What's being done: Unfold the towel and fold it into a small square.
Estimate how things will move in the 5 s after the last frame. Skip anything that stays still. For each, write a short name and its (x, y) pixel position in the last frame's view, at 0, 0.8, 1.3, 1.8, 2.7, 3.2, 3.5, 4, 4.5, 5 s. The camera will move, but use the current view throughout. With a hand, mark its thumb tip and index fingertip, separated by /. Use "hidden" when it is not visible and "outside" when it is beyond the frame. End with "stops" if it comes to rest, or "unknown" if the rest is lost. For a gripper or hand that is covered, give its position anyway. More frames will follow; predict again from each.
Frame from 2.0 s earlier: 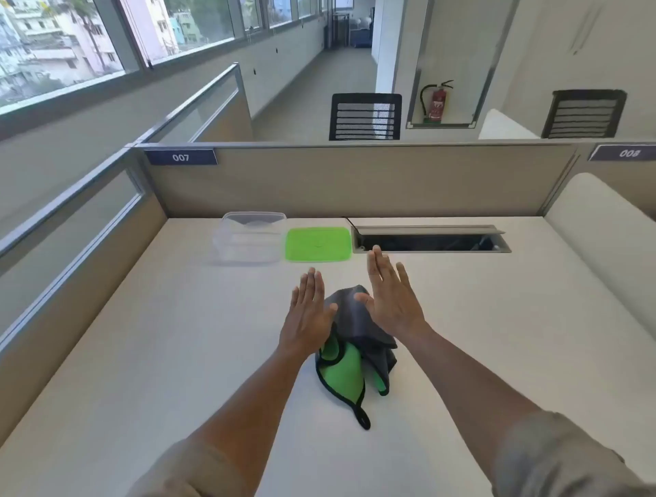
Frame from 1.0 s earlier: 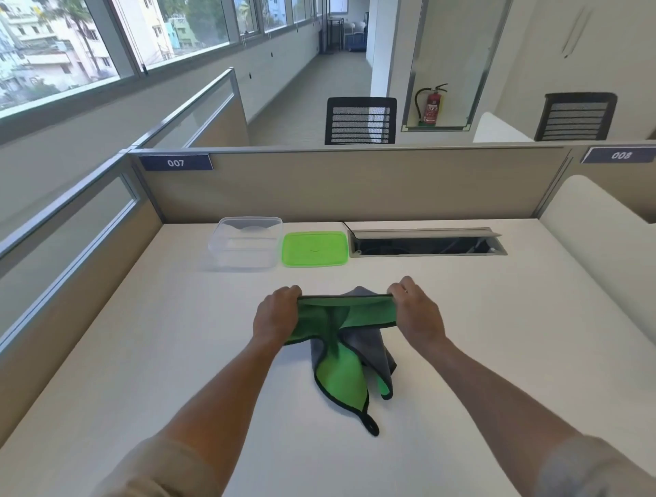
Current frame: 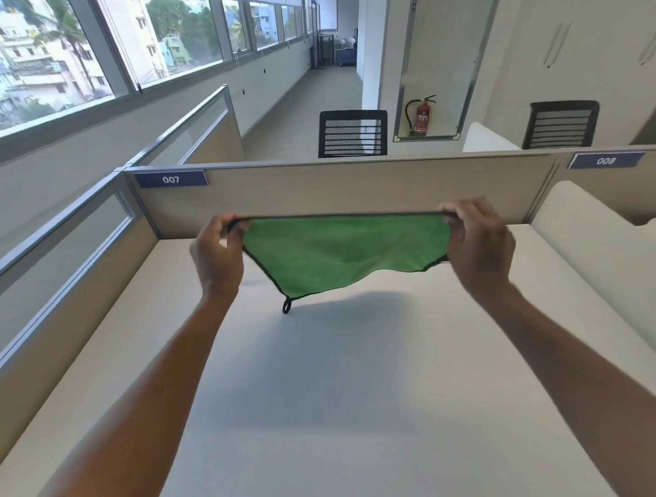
green and grey towel: (343, 249) (347, 343) (343, 331) (341, 331) (342, 332) (327, 331) (320, 329) (346, 327) (360, 331) (368, 328)
left hand: (240, 223)/(241, 219) (255, 334)/(260, 328) (262, 306)/(264, 304) (267, 305)/(267, 303) (277, 324)/(262, 326) (264, 318)/(259, 323) (263, 300)/(258, 303) (341, 285)/(337, 289) (380, 306)/(378, 317) (363, 317)/(365, 318)
right hand: (456, 215)/(447, 207) (435, 336)/(432, 330) (409, 294)/(412, 293) (409, 298)/(407, 295) (278, 393)/(279, 376) (271, 358)/(263, 351) (272, 340)/(269, 339) (346, 335)/(344, 332) (401, 362)/(395, 362) (408, 355)/(401, 344)

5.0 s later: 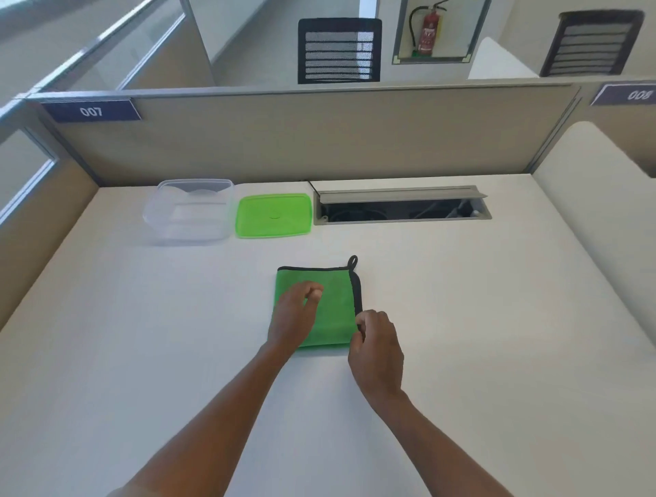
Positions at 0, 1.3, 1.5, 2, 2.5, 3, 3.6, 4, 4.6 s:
green and grey towel: (320, 307) (307, 314) (307, 312) (309, 297) (313, 290) (313, 291) (313, 288) (313, 293) (315, 295)
left hand: (316, 292)/(321, 292) (274, 369)/(277, 334) (270, 350)/(273, 326) (265, 290)/(255, 305) (274, 274)/(266, 294) (280, 280)/(285, 261) (312, 298)/(318, 273) (302, 290)/(299, 268) (290, 291)/(273, 303)
right hand: (364, 337)/(357, 325) (350, 339)/(341, 327) (345, 334)/(342, 318) (345, 290)/(352, 286) (349, 275)/(358, 274) (350, 278)/(358, 279) (313, 299)/(318, 279) (328, 297)/(339, 275) (339, 298)/(365, 297)

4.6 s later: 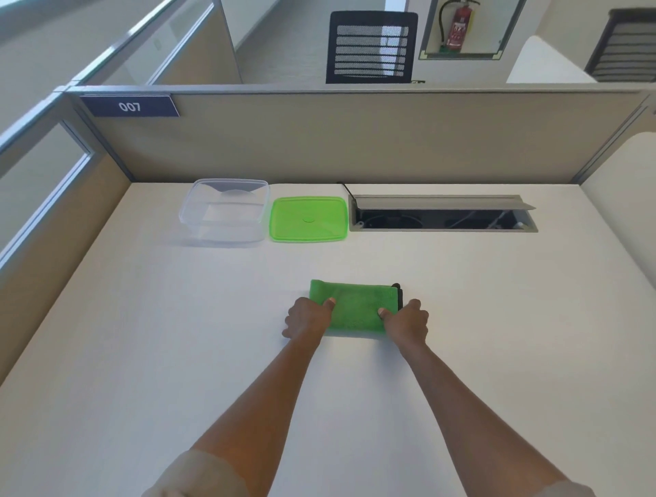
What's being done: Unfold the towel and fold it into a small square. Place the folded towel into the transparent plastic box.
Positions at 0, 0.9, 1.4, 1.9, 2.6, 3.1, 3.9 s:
green and grey towel: (356, 306) (299, 281) (227, 196) (223, 189) (228, 207) stops
left hand: (330, 301)/(312, 312) (266, 273)/(257, 279) (193, 189)/(182, 197) (193, 185)/(180, 186) (200, 199)/(195, 189) (195, 198)/(204, 196) (198, 207)/(207, 204)
right hand: (382, 311)/(408, 311) (325, 282)/(332, 285) (255, 195)/(270, 196) (246, 189)/(262, 184) (265, 203)/(262, 185) (247, 198)/(239, 193) (247, 205)/(241, 204)

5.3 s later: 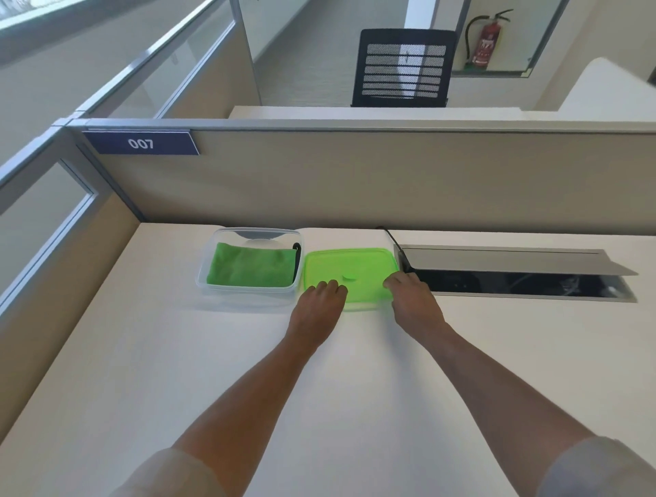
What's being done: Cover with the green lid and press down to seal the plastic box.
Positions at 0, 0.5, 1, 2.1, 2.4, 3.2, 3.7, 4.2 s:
green plastic lid: (350, 277) (368, 277) (362, 233) (252, 259) (258, 258) stops
left hand: (323, 301)/(334, 301) (321, 288)/(337, 280) (297, 254)/(287, 236) (198, 259)/(186, 250) (206, 254)/(194, 251) (213, 254)/(200, 249) (213, 254)/(202, 234) (214, 256)/(205, 229)
right hand: (406, 300)/(389, 283) (424, 289)/(409, 285) (406, 252)/(414, 258) (277, 254)/(296, 234) (284, 247)/(300, 230) (295, 244)/(301, 231) stops

